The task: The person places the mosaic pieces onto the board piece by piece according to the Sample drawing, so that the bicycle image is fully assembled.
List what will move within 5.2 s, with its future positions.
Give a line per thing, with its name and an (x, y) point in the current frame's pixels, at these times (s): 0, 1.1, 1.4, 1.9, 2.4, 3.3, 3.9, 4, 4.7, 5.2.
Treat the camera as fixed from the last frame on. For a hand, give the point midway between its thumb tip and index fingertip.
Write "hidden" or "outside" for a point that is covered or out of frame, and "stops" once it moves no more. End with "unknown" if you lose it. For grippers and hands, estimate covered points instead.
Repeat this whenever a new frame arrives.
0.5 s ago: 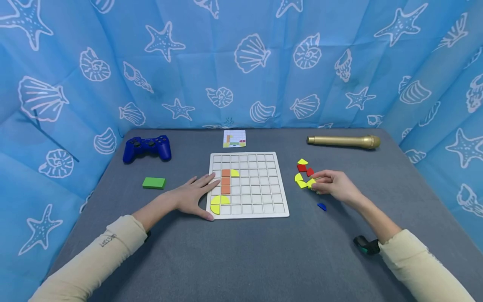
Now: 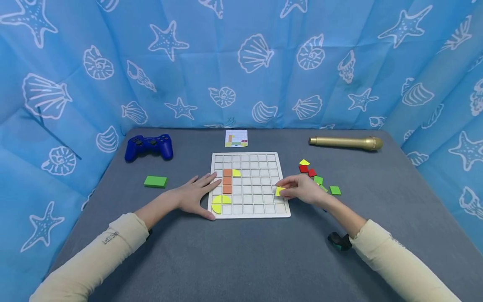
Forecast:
yellow quarter-circle mosaic piece: (279, 191) (232, 206) (230, 207) stops
right hand: (283, 190) (236, 205) (233, 206) (231, 207) (230, 205) (232, 201) (250, 191) (252, 190) (298, 174) (322, 167)

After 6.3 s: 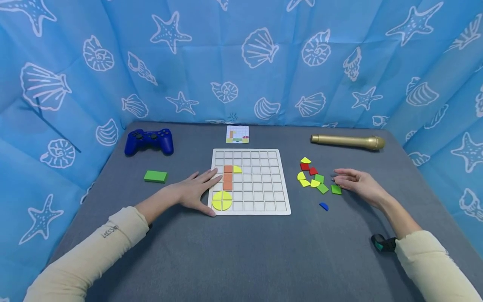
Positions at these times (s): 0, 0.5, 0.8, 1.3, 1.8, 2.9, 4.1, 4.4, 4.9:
green square mosaic piece: (336, 190) (335, 190) (336, 190) (340, 184) (326, 181) (268, 187) (239, 195) stops
right hand: (340, 175) (338, 186) (337, 187) (341, 183) (330, 178) (274, 186) (244, 194) stops

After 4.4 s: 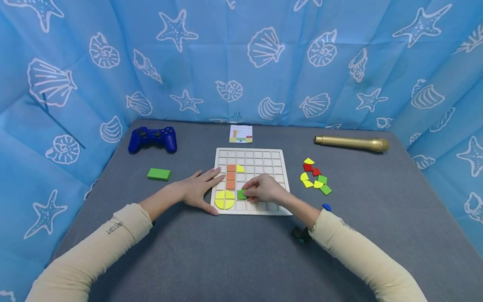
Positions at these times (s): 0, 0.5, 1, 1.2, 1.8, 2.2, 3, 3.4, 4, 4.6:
right hand: (247, 193) (246, 191) (249, 189) (255, 187) (295, 176) (317, 174) (337, 179) (333, 182) (328, 188) (327, 189)

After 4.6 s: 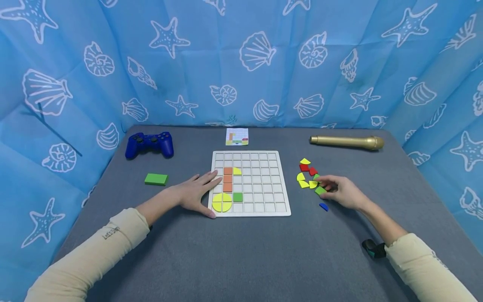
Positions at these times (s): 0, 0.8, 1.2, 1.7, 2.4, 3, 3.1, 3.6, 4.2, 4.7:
green square mosaic piece: (320, 190) (319, 186) (302, 186) (278, 189) (254, 196) (250, 196) stops
right hand: (323, 189) (324, 183) (309, 184) (284, 187) (261, 195) (255, 195) (255, 195) (254, 192) (267, 185) (292, 174)

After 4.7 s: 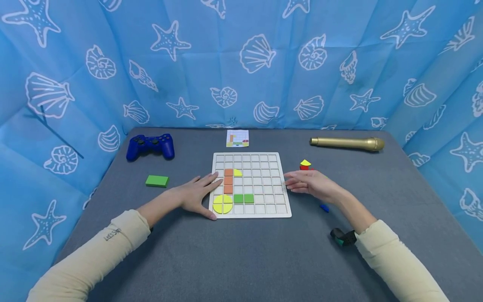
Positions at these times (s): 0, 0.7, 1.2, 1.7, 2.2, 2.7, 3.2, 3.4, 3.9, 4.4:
green square mosaic piece: (319, 180) (319, 180) (319, 180) (319, 179) (320, 179) (326, 175) (315, 175) (306, 177) (285, 186) (267, 193)
right hand: (293, 175) (327, 165) (328, 172) (322, 177) (321, 177) (328, 174) (318, 173) (310, 175) (290, 184) (273, 191)

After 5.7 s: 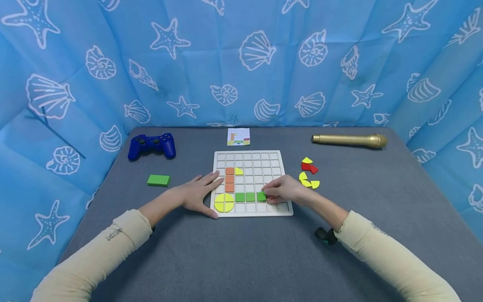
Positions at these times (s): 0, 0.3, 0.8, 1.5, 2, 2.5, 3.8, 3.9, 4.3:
blue semicircle mosaic piece: (327, 205) (327, 205) (327, 205) (327, 205) (327, 205) (327, 205) (323, 201) (323, 202) (320, 194)
right hand: (269, 192) (270, 191) (270, 189) (287, 181) (312, 180) (325, 190) (325, 199) (325, 199) (324, 195)

